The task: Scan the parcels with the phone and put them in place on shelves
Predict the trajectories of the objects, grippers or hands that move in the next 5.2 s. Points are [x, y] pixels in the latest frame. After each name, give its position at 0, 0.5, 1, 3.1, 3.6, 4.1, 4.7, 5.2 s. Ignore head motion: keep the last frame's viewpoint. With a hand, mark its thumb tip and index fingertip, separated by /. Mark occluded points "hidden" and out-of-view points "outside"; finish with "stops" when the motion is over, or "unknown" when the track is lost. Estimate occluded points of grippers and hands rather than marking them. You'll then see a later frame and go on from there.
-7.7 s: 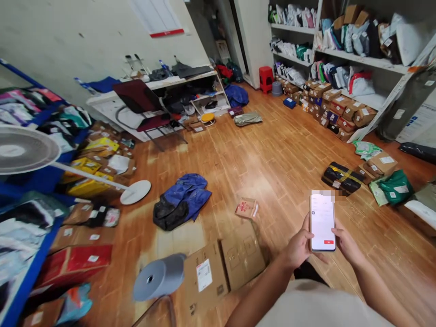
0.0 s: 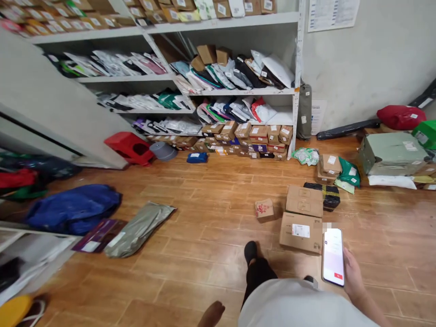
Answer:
smartphone: [333, 256] [240, 207] [210, 165] hidden hidden [233, 80] [222, 41] [231, 34]
small taped brown box: [223, 55] [223, 55] [223, 55] [210, 52] [210, 52] [211, 53] [207, 56] [207, 56]
right hand: [339, 245]/[330, 245] [248, 202]/[251, 204] [224, 164]/[222, 170] unknown

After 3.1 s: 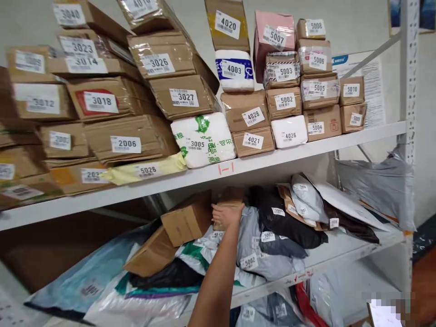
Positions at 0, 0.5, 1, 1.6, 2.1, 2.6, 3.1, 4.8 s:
smartphone: hidden hidden [359, 310] [288, 195] [340, 183] [340, 183] [348, 210] hidden
small taped brown box: [229, 203] [228, 202] [229, 203] [224, 212] stops
left hand: [242, 204]/[212, 204] [239, 211]/[214, 210] [237, 213]/[211, 207] [276, 223]/[279, 214] [338, 146]/[346, 130] [333, 244]/[320, 234] [324, 254]/[318, 247] [277, 200]/[274, 211]

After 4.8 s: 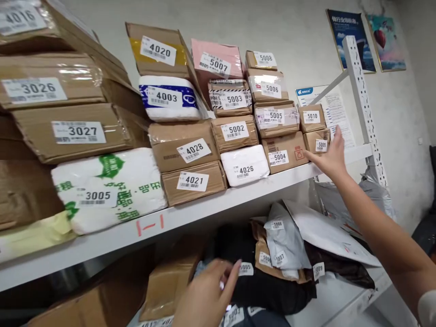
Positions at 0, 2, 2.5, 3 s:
cardboard box labeled 5010: [312, 118] hidden hidden outside
cardboard box labeled 5009: [318, 143] hidden [193, 23] [121, 3]

